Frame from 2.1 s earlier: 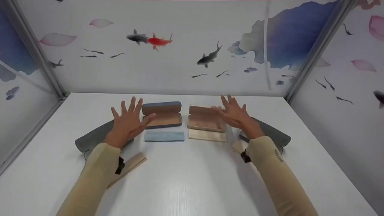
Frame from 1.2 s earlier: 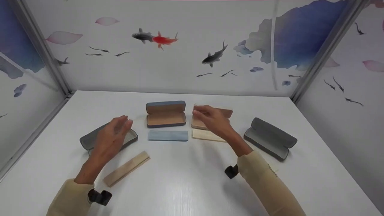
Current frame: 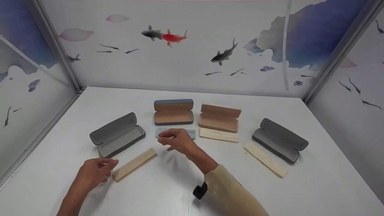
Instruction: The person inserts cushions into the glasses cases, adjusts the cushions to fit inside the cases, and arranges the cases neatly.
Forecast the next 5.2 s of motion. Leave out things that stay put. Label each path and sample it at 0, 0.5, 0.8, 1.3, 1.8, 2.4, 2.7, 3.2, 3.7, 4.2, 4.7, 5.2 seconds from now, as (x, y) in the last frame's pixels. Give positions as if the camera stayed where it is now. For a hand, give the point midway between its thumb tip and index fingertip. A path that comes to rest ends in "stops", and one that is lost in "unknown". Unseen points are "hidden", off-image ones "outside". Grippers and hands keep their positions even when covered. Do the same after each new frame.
tan folded cloth: (135, 164) (135, 164) (134, 164) (133, 166) (130, 160) (124, 147) (122, 141) (118, 141) (119, 141) (121, 143) stops
left hand: (119, 161) (124, 170) (123, 175) (121, 174) (119, 166) (111, 155) (109, 149) (105, 147) (105, 148) (94, 145) (92, 138) (98, 139)
right hand: (162, 139) (152, 148) (153, 151) (154, 153) (153, 147) (146, 132) (143, 128) (140, 127) (140, 128) (141, 119) (138, 114) (137, 120)

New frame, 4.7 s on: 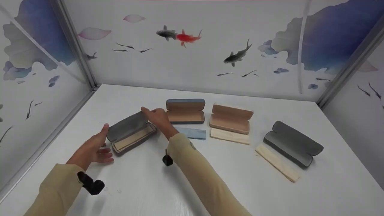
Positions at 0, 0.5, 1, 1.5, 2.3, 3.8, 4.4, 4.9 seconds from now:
dark gray glasses case: (130, 131) (132, 132) (133, 134) (135, 135) stops
left hand: (107, 134) (113, 135) (115, 136) (114, 138) (117, 140) (120, 148) (117, 139) (136, 120)
right hand: (150, 112) (149, 118) (152, 118) (153, 120) (153, 125) (156, 129) (157, 128) (173, 120)

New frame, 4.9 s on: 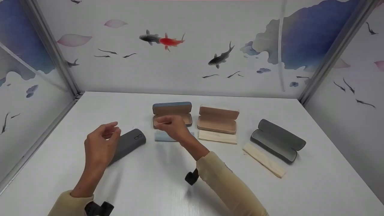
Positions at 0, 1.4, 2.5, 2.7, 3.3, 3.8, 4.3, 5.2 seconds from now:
light blue folded cloth: (167, 137) (167, 137) (178, 135) (177, 132) (171, 123) (171, 118) stops
left hand: (121, 127) (162, 125) (166, 133) (165, 129) (158, 122) (157, 117) stops
right hand: (160, 124) (198, 128) (197, 134) (197, 131) (192, 120) (192, 115) stops

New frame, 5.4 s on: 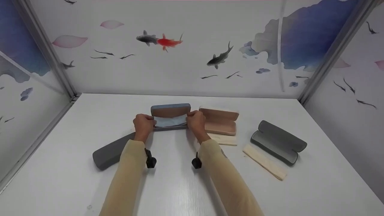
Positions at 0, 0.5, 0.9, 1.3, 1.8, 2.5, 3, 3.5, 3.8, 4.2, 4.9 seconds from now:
left hand: (158, 120) (153, 116) (152, 111) (156, 113) (155, 111) (156, 113) (158, 116) (158, 119) stops
right hand: (191, 116) (192, 111) (193, 103) (189, 103) (191, 106) (193, 110) (192, 113) (189, 119) (190, 120) (190, 122) (189, 123)

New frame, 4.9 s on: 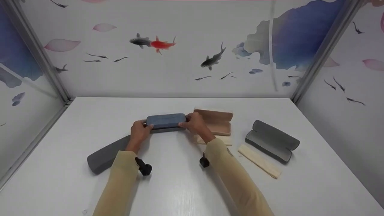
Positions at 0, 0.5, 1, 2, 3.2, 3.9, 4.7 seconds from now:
cream folded cloth: (221, 140) (221, 140) (221, 140) (221, 140) (221, 140) (215, 139) (212, 137)
left hand: (153, 123) (153, 124) (153, 123) (171, 106) (197, 132) (199, 137) (194, 133)
right hand: (184, 125) (184, 124) (183, 124) (208, 109) (234, 130) (231, 140) (230, 140)

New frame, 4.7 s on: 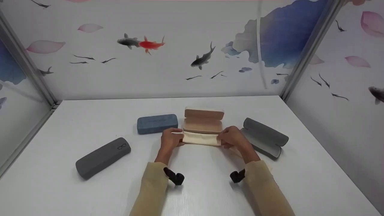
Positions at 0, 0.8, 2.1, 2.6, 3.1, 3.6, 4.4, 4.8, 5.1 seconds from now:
cream folded cloth: (201, 139) (199, 139) (202, 122) (202, 123) (203, 124) stops
left hand: (186, 133) (186, 134) (189, 116) (188, 117) (190, 118) (191, 120) (186, 110) (189, 111) (192, 109)
right hand: (222, 139) (217, 135) (219, 119) (220, 120) (220, 121) (221, 122) (230, 112) (225, 111) (224, 112)

